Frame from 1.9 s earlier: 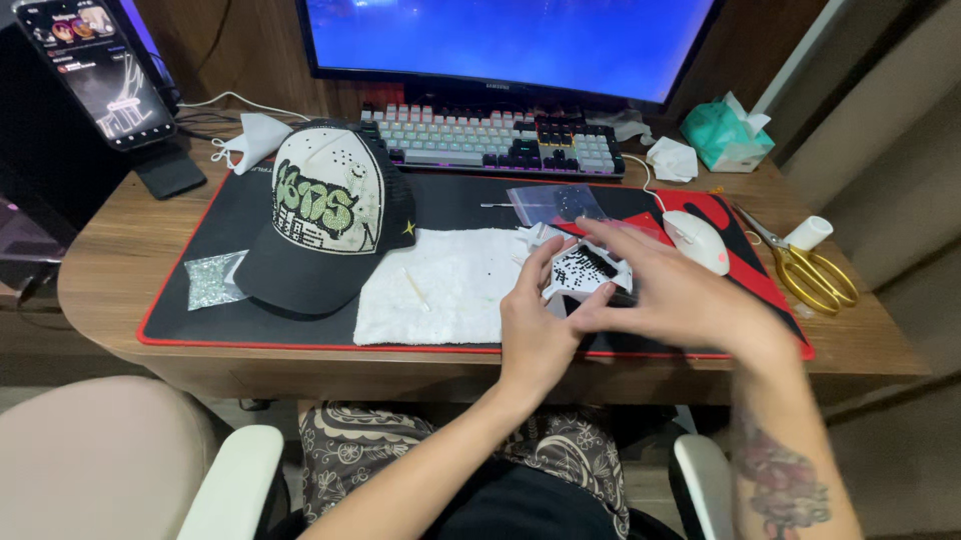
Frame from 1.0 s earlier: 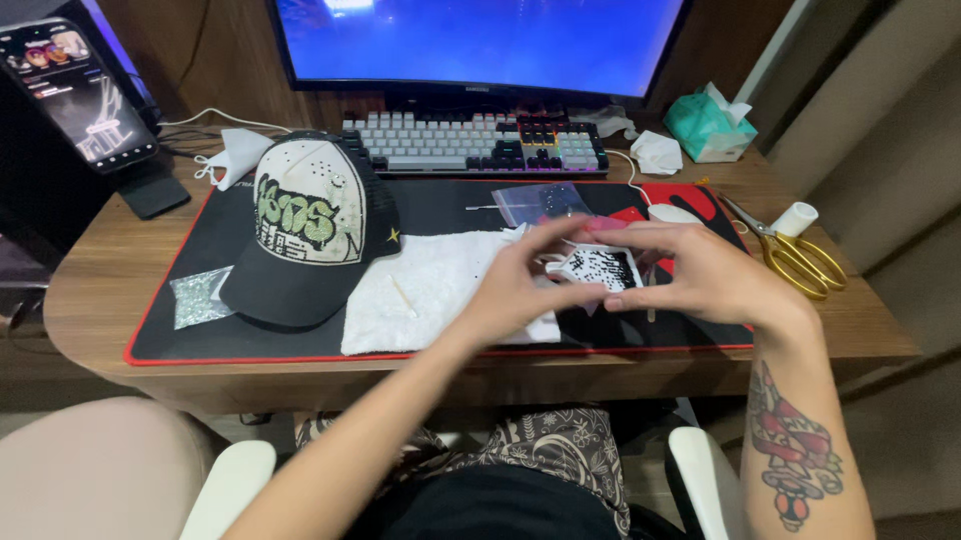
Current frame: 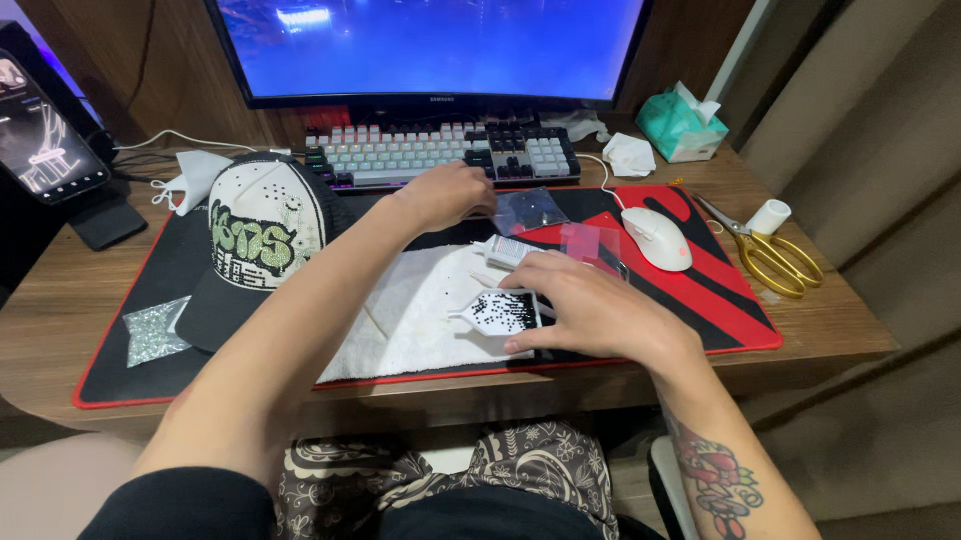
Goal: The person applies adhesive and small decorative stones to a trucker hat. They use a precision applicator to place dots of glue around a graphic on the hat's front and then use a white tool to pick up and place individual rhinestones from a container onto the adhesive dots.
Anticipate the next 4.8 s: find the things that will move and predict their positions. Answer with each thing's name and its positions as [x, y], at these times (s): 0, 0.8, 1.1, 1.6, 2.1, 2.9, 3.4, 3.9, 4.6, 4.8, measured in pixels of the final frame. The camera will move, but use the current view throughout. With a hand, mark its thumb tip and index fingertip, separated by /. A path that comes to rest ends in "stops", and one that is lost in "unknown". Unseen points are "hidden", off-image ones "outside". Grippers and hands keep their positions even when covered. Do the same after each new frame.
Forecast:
small white rhinestone tray: [502, 312] [430, 308] [421, 309] hidden hidden hidden [355, 400] stops
clear zip bag of black rhinestones: [526, 210] [449, 61] [416, 131] [537, 224] [517, 244] [471, 307] [468, 287] [476, 319] [501, 342] [516, 378]
left hand: [487, 212]/[489, 218] [407, 22]/[421, 28] [406, 70]/[401, 80] [525, 197]/[518, 198] [521, 268]/[516, 234] [479, 292]/[480, 277] [452, 302]/[455, 262] [460, 311]/[467, 299] [495, 353]/[496, 292] [562, 515]/[540, 263]
right hand: [508, 353]/[509, 296] [439, 341]/[449, 289] [438, 330]/[439, 265] [556, 178]/[534, 185] [515, 228]/[508, 244] [479, 284]/[483, 298] [472, 290]/[481, 299] [473, 296]/[494, 324] [530, 339]/[563, 363] [551, 355]/[586, 376]

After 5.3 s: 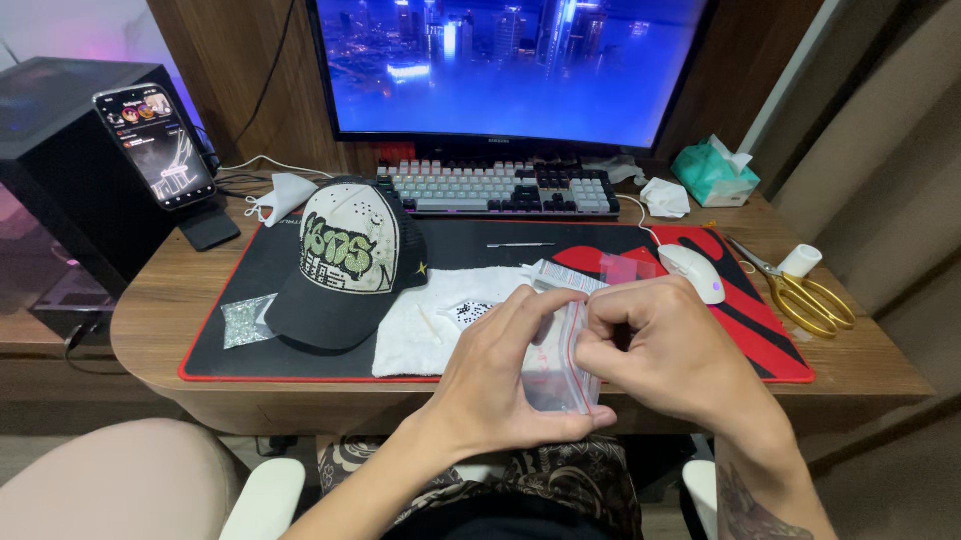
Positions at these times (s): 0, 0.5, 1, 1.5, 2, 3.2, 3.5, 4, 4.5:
small white rhinestone tray: [471, 314] [471, 314] [477, 315] [520, 272] [571, 297] [504, 295] [493, 294] [495, 293] [502, 292]
clear zip bag of black rhinestones: [557, 360] [416, 256] [398, 244] [448, 276] [503, 315] [501, 321] [494, 320] stops
left hand: [609, 419]/[581, 301] [460, 264]/[426, 202] [411, 233]/[413, 199] [480, 287]/[459, 221] [544, 350]/[519, 272] [542, 333]/[520, 272] [541, 327]/[515, 265] stops
right hand: [594, 346]/[626, 360] [540, 278]/[539, 273] [482, 342]/[492, 291] [534, 302]/[531, 255] [584, 331]/[568, 272] [528, 324]/[540, 221] [523, 317]/[559, 217] [517, 315]/[559, 222] [518, 312]/[527, 248]

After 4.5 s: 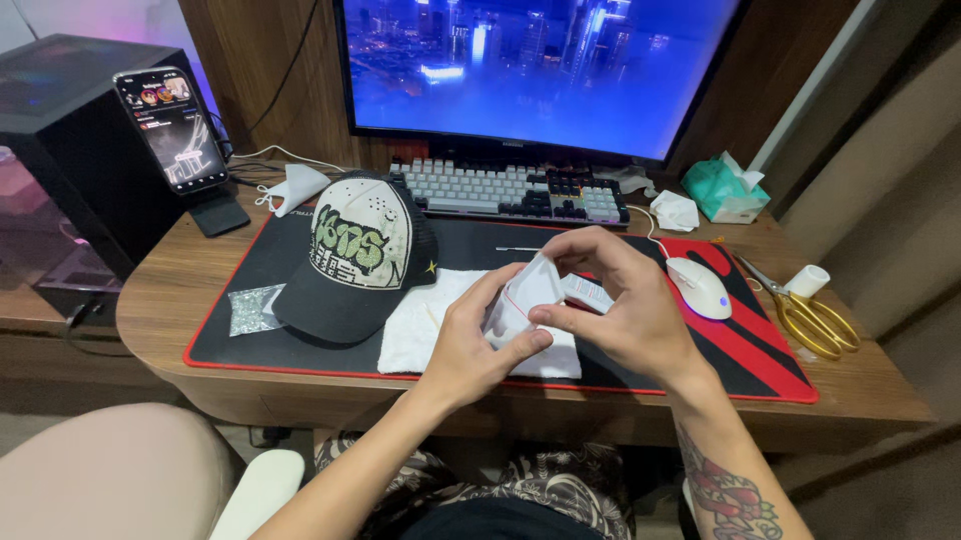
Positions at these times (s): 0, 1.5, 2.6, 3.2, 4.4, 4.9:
small white rhinestone tray: [530, 293] [512, 247] [474, 246] stops
clear zip bag of black rhinestones: [506, 320] [439, 262] [492, 296] [509, 323] [548, 298] [542, 303]
left hand: [555, 337]/[529, 268] [465, 249]/[433, 204] [495, 273]/[489, 257] [501, 278]/[510, 291] unknown
right hand: [533, 314]/[546, 251] [505, 271]/[532, 225] [510, 282]/[509, 287] [510, 299]/[516, 318] [548, 267]/[538, 279] [538, 272]/[527, 283]

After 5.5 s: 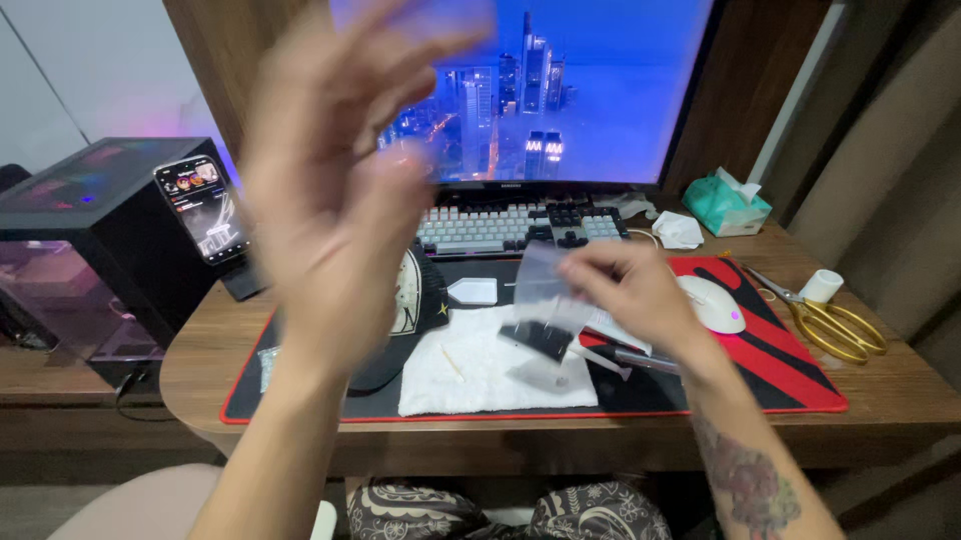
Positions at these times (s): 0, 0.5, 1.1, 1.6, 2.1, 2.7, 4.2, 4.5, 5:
small white rhinestone tray: [473, 291] [487, 295] [499, 278] [489, 333] [489, 337] [489, 337] hidden hidden hidden
clear zip bag of black rhinestones: [547, 303] [605, 230] [620, 267] [619, 270] stops
clear zip bag of silver-green rhinestones: [269, 368] [269, 368] [269, 368] [269, 368] [280, 367] [251, 335] [535, 329] [543, 323] [527, 324]
left hand: [459, 131]/[448, 53] [484, 283]/[483, 277] [507, 306]/[489, 260] [487, 338]/[457, 312] [289, 381]/[294, 356] [238, 361]/[244, 357] [511, 328]/[536, 304] [554, 326]/[552, 301] [540, 341]/[540, 318]
right hand: [565, 267]/[558, 276] [608, 211]/[605, 213] [644, 253]/[654, 245] [572, 273]/[575, 252] [558, 287]/[556, 269] [508, 315]/[501, 295] [541, 309]/[543, 333] [546, 308]/[546, 326] [535, 316]/[535, 337]

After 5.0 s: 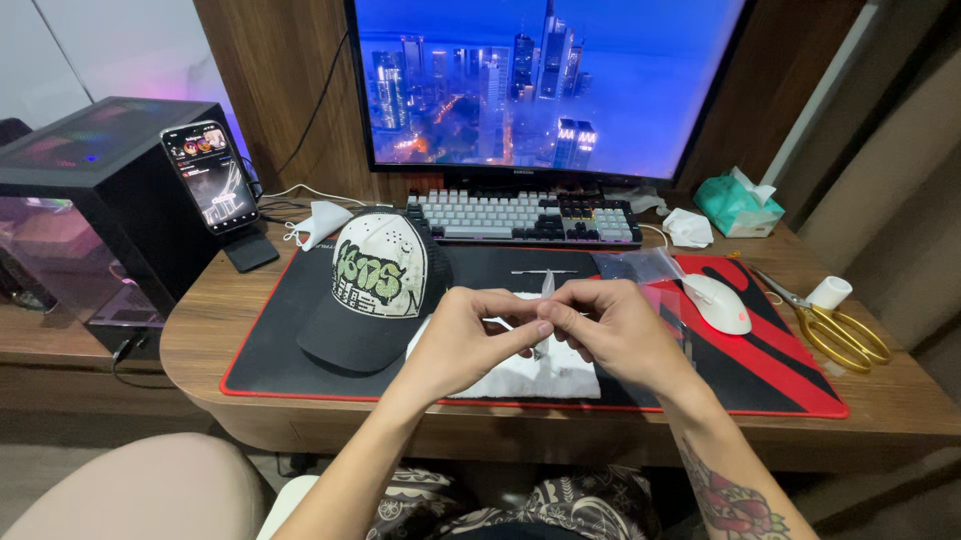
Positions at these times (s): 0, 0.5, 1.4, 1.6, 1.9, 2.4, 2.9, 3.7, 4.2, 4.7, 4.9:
clear zip bag of silver-green rhinestones: [544, 312] [539, 314] [521, 322] [518, 316] [516, 321] [509, 332] [514, 333] [509, 326] [562, 307] [565, 300] [568, 300]
left hand: [551, 330]/[552, 307] [539, 306]/[544, 311] [496, 321]/[497, 324] [500, 309]/[499, 312] [508, 306]/[505, 312] [496, 316]/[505, 316] [514, 317]/[481, 324] [512, 326]/[489, 324] [497, 280]/[490, 269] [496, 382]/[497, 286] [492, 370]/[497, 287]
right hand: [545, 304]/[544, 325] [540, 311]/[541, 334] [542, 330]/[560, 344] [513, 354]/[530, 301] [489, 357]/[499, 285] [476, 360]/[495, 280] [487, 351]/[490, 305] [483, 356]/[487, 298] [552, 282]/[541, 257] [566, 270]/[539, 267] [576, 268]/[540, 266]

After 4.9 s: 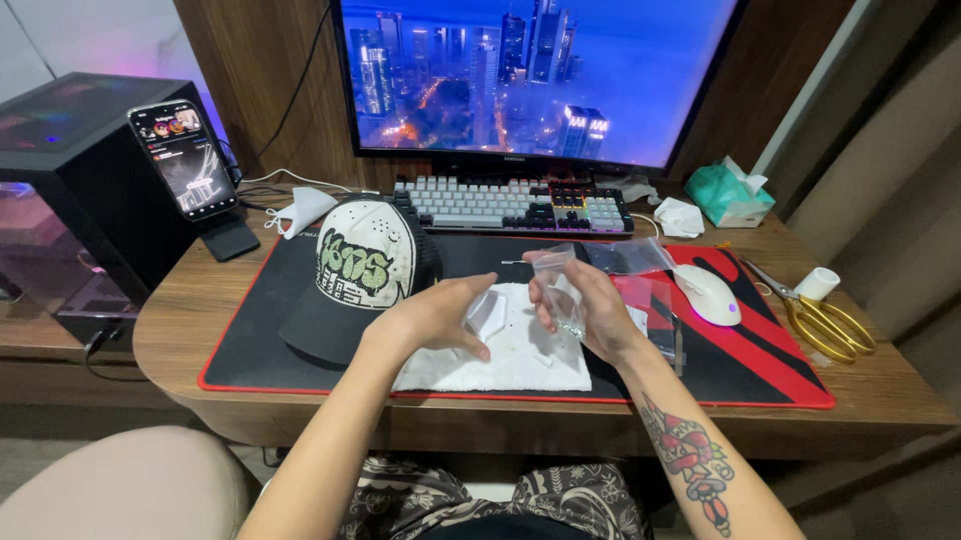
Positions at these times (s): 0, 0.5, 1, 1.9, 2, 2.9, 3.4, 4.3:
small white rhinestone tray: [486, 315] [494, 326] [499, 336] stops
clear zip bag of silver-green rhinestones: [560, 293] [571, 280] [535, 310] [525, 320] stops
left hand: [483, 363]/[488, 278] [501, 384]/[503, 296] [506, 388]/[500, 294] stops
right hand: [569, 259]/[532, 257] [582, 249]/[538, 249] [520, 314]/[511, 285] [514, 344]/[518, 310] [513, 344]/[517, 309] [511, 344]/[509, 306] [512, 341]/[506, 304] [509, 339]/[516, 308]

